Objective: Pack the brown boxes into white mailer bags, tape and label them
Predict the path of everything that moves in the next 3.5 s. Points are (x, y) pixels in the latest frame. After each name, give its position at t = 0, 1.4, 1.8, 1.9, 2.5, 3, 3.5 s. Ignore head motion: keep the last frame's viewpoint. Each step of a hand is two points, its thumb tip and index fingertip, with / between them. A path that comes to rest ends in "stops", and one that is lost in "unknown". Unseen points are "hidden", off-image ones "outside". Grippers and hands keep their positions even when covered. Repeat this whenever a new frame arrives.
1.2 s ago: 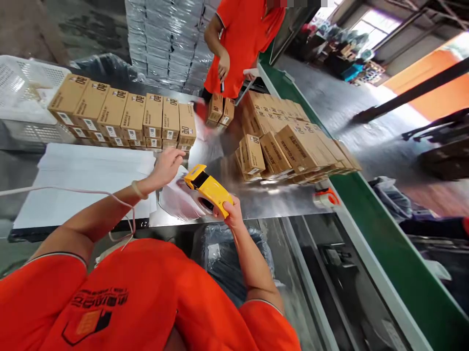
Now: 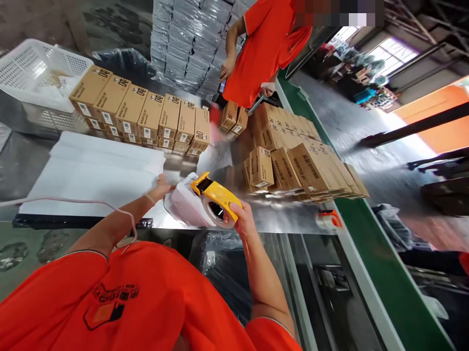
yellow tape dispenser: (217, 199) (210, 207) (207, 205) (220, 225) (216, 250) (235, 230) (227, 209)
filled white mailer bag: hidden hidden (190, 205) (190, 205) (191, 201) (208, 201) (197, 196)
right hand: (227, 201)/(225, 205) (214, 209)/(214, 213) (216, 214)/(216, 218) (224, 235)/(224, 237) (214, 249)/(216, 256) (243, 237)/(238, 238) (230, 202)/(229, 207)

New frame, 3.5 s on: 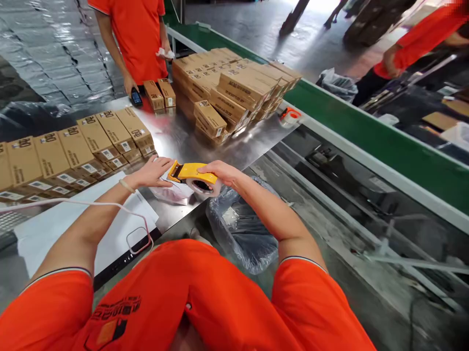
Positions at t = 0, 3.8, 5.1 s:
yellow tape dispenser: (194, 177) hidden (207, 178)
filled white mailer bag: (172, 186) (183, 198) (173, 186)
left hand: (172, 184)/(177, 163) (167, 198)/(180, 180) (172, 179)/(173, 170)

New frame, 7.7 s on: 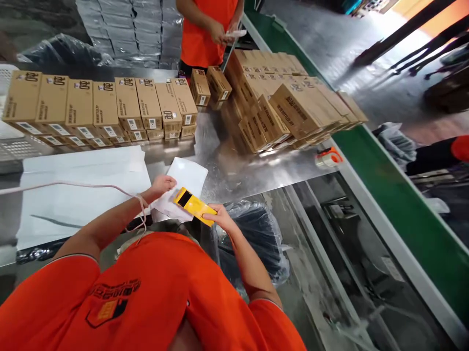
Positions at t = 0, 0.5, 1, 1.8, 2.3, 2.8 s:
yellow tape dispenser: (196, 207) (209, 196) (210, 198) (217, 234) (200, 210) (179, 183)
filled white mailer bag: (180, 189) (181, 192) (183, 191) (188, 201) (185, 195) (183, 190)
left hand: (178, 183)/(172, 185) (167, 172)/(166, 176) (174, 173)/(170, 175) (186, 178)/(185, 181) unknown
right hand: (204, 218)/(207, 217) (213, 200)/(213, 201) (211, 205)/(213, 206) (215, 242)/(216, 247) (198, 221)/(198, 225) (176, 180)/(180, 189)

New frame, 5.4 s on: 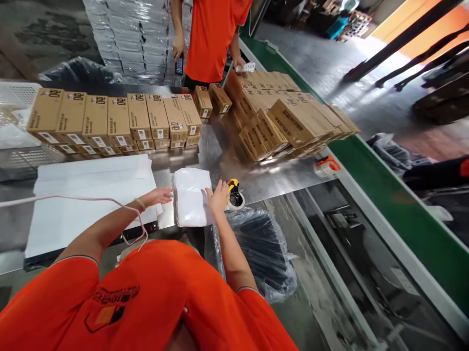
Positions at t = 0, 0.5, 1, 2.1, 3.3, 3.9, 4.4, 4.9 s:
printed shipping label: hidden hidden (170, 176) (172, 206) (180, 219) (180, 222) (189, 209) (188, 203)
left hand: (176, 189)/(171, 194) (148, 173)/(143, 170) (170, 195)/(170, 184) (179, 204)/(177, 200) (187, 208)/(184, 212) (185, 209)/(182, 213) (183, 194)/(174, 196) (183, 190)/(177, 187)
right hand: (205, 187)/(216, 185) (179, 199)/(187, 188) (189, 183)/(187, 183) (189, 200)/(189, 204) (186, 211)/(189, 214) (187, 212)/(188, 214) (195, 209)/(198, 215) (202, 214)/(204, 219)

